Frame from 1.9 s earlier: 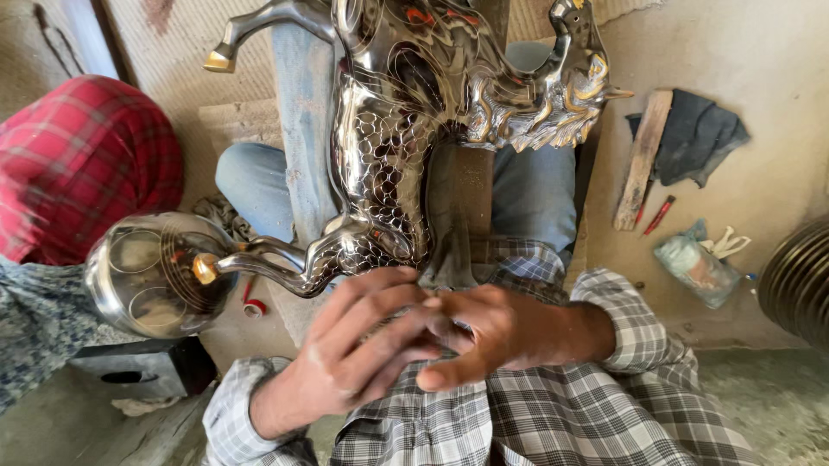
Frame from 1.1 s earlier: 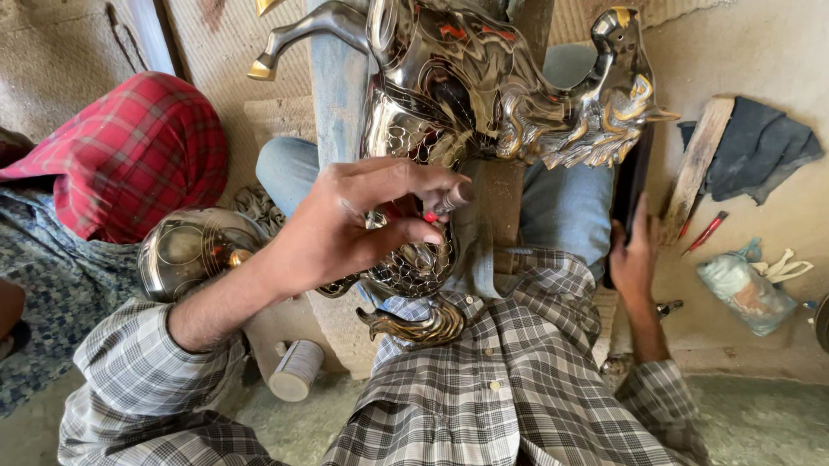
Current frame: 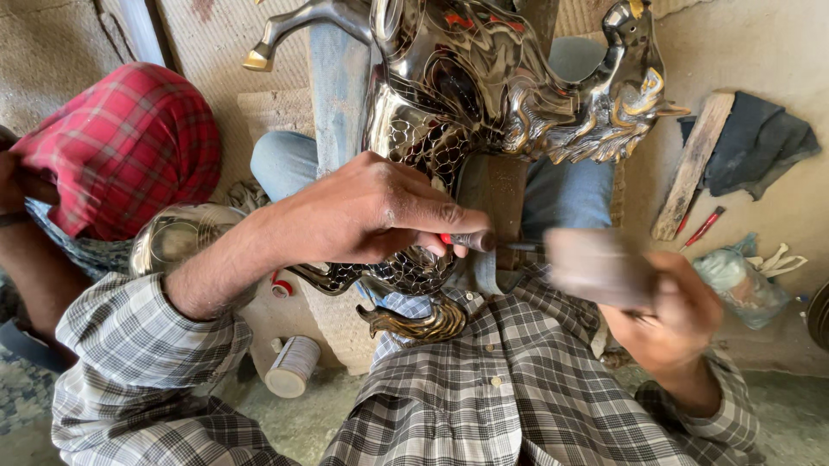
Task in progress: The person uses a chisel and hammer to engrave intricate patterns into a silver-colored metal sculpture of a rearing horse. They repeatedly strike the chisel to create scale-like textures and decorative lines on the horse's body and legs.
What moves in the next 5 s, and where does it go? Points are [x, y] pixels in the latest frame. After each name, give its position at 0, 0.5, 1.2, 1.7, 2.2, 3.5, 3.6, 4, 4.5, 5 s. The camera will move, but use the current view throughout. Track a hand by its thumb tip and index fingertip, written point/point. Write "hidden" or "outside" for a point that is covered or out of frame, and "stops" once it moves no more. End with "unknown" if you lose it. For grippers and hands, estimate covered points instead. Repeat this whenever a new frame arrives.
metal chisel with red band: [464, 239] [408, 187] [407, 201] [453, 201] [485, 230] [490, 248] [486, 243] [446, 181] [410, 208] [416, 216]
dark wooden mallet stick: [606, 272] [569, 181] [525, 167] [579, 163] [596, 237] [636, 262] [571, 255] [596, 219] [601, 156] [536, 187]
left hand: [422, 238]/[487, 223] [420, 209]/[406, 163] [419, 214]/[406, 167] [444, 220]/[460, 182] [461, 250]/[498, 216] [447, 236]/[513, 238] [447, 239]/[508, 232] [449, 207]/[462, 166] [422, 227]/[412, 183] [423, 227]/[413, 185]
right hand: [598, 276]/[655, 268] [600, 226]/[626, 184] [616, 214]/[585, 159] [602, 234]/[622, 157] [570, 281]/[591, 249] [594, 273]/[633, 270] [593, 268]/[608, 264] [585, 262]/[632, 218] [630, 211]/[690, 163] [646, 223]/[573, 172]

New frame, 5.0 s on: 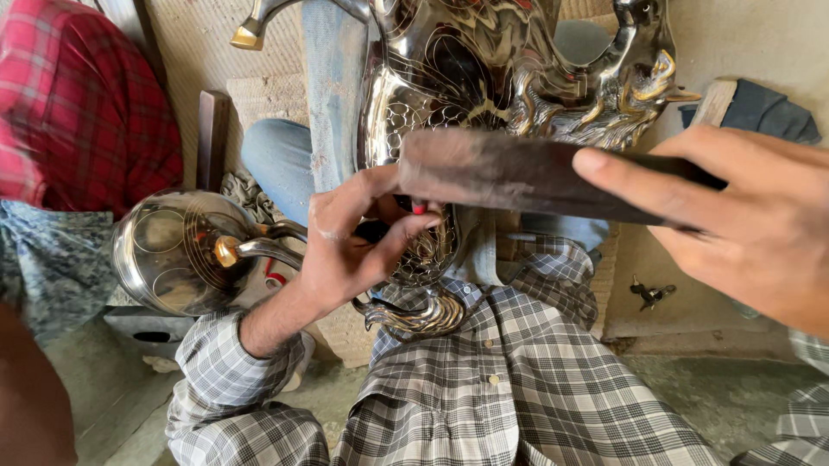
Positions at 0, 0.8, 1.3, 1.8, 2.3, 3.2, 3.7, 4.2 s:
metal chisel with red band: [420, 207] [454, 221] [498, 240] [497, 222] [496, 246] [487, 200] [444, 187] [451, 202]
dark wooden mallet stick: [551, 177] [583, 208] [668, 249] [599, 256] [681, 283] [603, 230] [732, 161] [588, 167]
left hand: [426, 218]/[417, 174] [431, 218]/[468, 195] [453, 235]/[518, 225] [465, 230]/[524, 204] [457, 234]/[522, 233] [462, 205]/[502, 179] [444, 211]/[446, 166] [435, 205]/[453, 181]
right hand: [656, 215]/[586, 162] [642, 239]/[658, 187] [604, 264]/[642, 251] [582, 280]/[632, 254] [625, 274]/[695, 264] [617, 265]/[654, 237] [670, 219]/[746, 172] [681, 228]/[634, 163]

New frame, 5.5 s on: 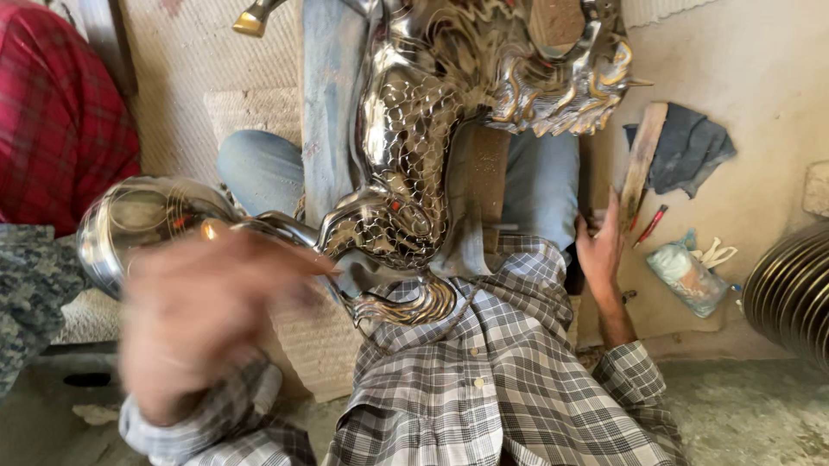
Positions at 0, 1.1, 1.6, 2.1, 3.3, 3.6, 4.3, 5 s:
silver metal horse sculpture: [412, 123] [474, 154] [485, 185] stops
metal chisel with red band: hidden [286, 239] [450, 76] [450, 84] hidden hidden hidden [501, 106]
dark wooden mallet stick: [578, 220] hidden hidden outside [532, 130] [532, 123] [600, 110] [697, 127]
left hand: [263, 278]/[290, 287] [307, 268]/[301, 264] [461, 96]/[443, 69] [449, 92]/[444, 68] [403, 120]/[317, 63] [408, 111]/[284, 118] [413, 115]/[410, 101] [478, 112]/[502, 95]
right hand: [578, 215]/[613, 186] [597, 288]/[600, 254] [589, 230]/[604, 204] [720, 235]/[819, 188] [709, 180]/[580, 145] [664, 198]/[557, 168] [748, 200]/[703, 107] [748, 193]/[809, 184]

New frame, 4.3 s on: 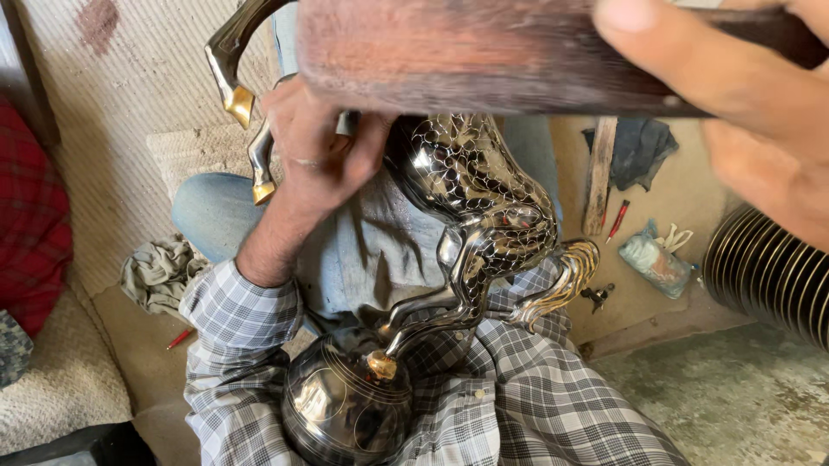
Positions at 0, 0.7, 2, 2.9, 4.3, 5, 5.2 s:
metal chisel with red band: hidden [457, 66] [325, 74] hidden [444, 57] [433, 66] [430, 68]
dark wooden mallet stick: [544, 54] [621, 76] [545, 72] [582, 81] [581, 77] [549, 88] [563, 71]
left hand: [371, 109]/[367, 93] [436, 82]/[458, 49] [375, 92]/[321, 63] [400, 83]/[424, 65] [429, 50]/[459, 11] [369, 102]/[337, 83] [378, 91]/[368, 74]
right hand: [681, 102]/[627, 32] [673, 132]/[721, 89] [686, 114]/[636, 67] [686, 142]/[724, 75] [632, 141]/[669, 89] [661, 138]/[621, 80] [681, 120]/[624, 61]

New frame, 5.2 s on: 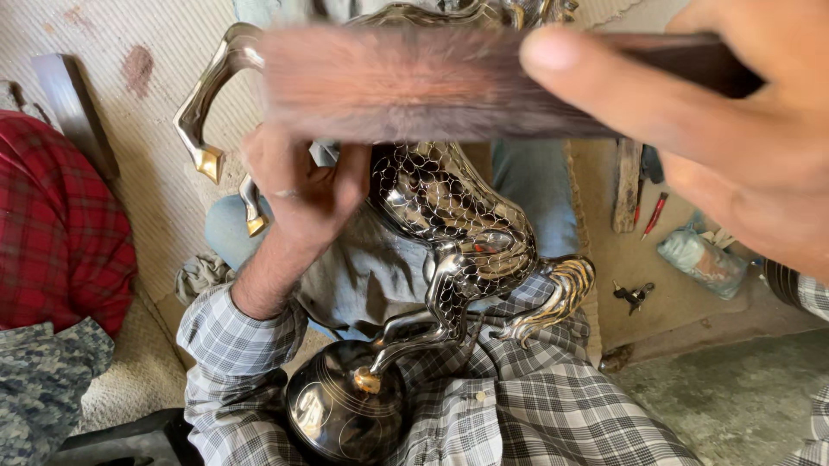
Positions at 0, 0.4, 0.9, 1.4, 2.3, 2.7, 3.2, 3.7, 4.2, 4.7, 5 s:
metal chisel with red band: [369, 97] [366, 101] [429, 127] [426, 169] [440, 185] [441, 187] [438, 181] [435, 167] [438, 144] [442, 161] [444, 147]
dark wooden mallet stick: [499, 83] [533, 52] [686, 121] [643, 167] [749, 242] [721, 232] [575, 192] [576, 149] [628, 142] [589, 149] [716, 183]
left hand: [346, 116]/[327, 104] [378, 102]/[360, 60] [399, 131]/[436, 108] [364, 159]/[438, 146] [366, 152]/[445, 154] [359, 161]/[445, 163] [360, 152]/[439, 158] [369, 144]/[430, 140] [381, 141]/[459, 124] [381, 160]/[470, 147] [369, 152]/[446, 129]
right hand: [653, 115]/[548, 71] [672, 107]/[627, 27] [590, 140]/[620, 135] [597, 114]/[647, 107] [638, 107]/[686, 119] [622, 134]/[685, 121] [565, 138]/[634, 147] [580, 130]/[613, 119] [586, 143]/[606, 141] [586, 130]/[606, 125] [595, 121]/[626, 113]

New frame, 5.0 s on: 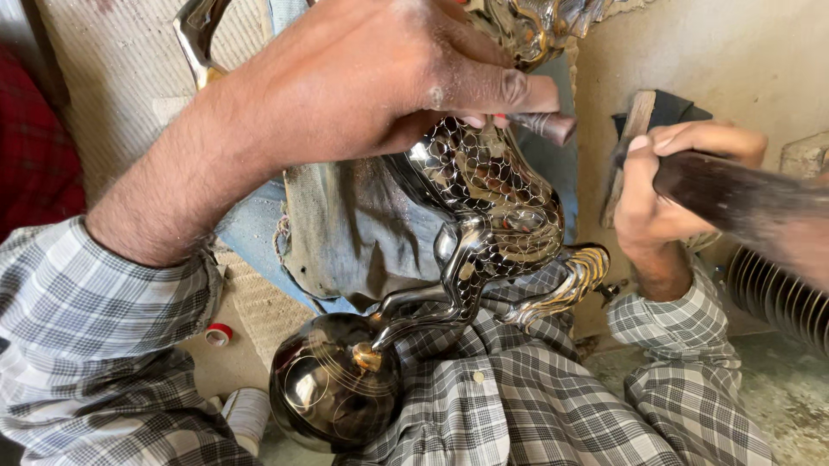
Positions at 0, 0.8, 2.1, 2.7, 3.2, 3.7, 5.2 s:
metal chisel with red band: [534, 123] [360, 107] hidden hidden [386, 121] hidden hidden
dark wooden mallet stick: [751, 210] [581, 67] [618, 92] [583, 97] [490, 171] [522, 138] [554, 73]
left hand: [441, 115]/[548, 102] [402, 107]/[341, 87] [416, 113]/[442, 105] [396, 119]/[344, 89] [408, 124]/[364, 92] [407, 119]/[374, 100] [384, 128]/[327, 93]
right hand: [638, 132]/[682, 128] [689, 113]/[704, 49] [716, 119]/[771, 16] [726, 119]/[649, 64] [657, 125]/[560, 83] [658, 117]/[555, 77] [659, 115]/[576, 54]

